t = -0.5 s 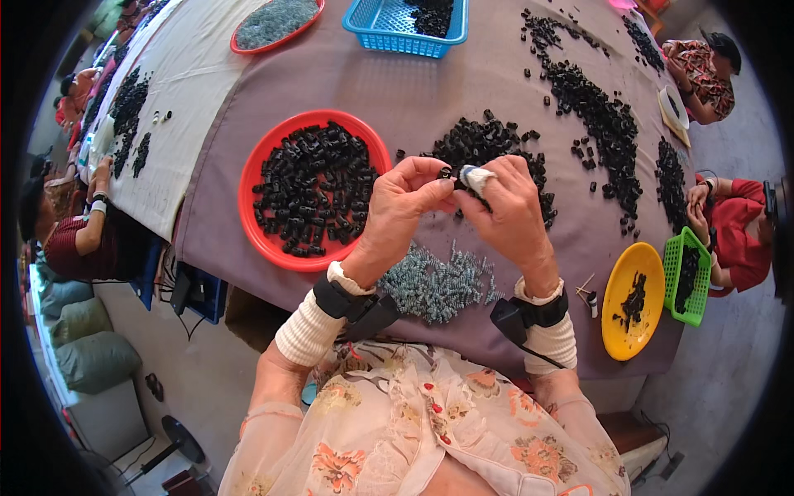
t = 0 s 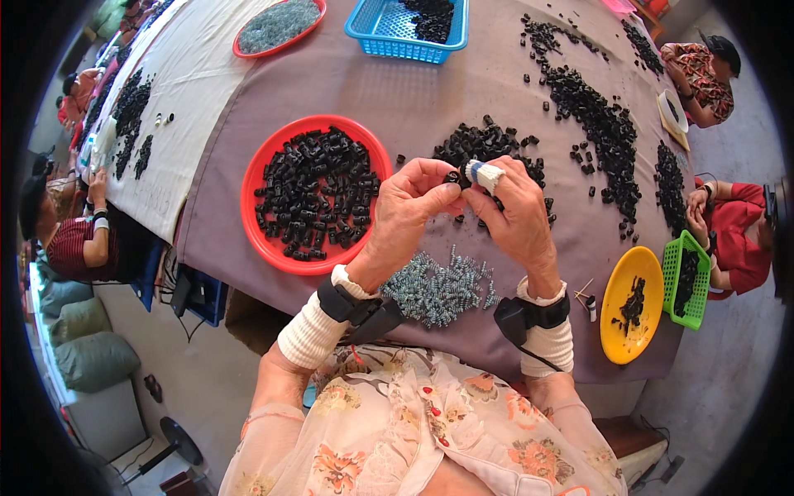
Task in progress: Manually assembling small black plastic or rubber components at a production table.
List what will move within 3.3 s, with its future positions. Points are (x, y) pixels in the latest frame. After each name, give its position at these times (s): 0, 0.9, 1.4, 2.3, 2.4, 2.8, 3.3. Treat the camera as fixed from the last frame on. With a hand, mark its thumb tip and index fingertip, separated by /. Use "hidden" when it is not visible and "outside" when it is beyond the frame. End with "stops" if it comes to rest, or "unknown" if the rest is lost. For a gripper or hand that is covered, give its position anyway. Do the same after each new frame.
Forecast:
right hand: (468, 193)/(476, 176) (481, 188)/(493, 170) (476, 189)/(484, 172) (475, 189)/(481, 176) (475, 190)/(480, 181) (481, 198)/(482, 192) (465, 206)/(479, 187)

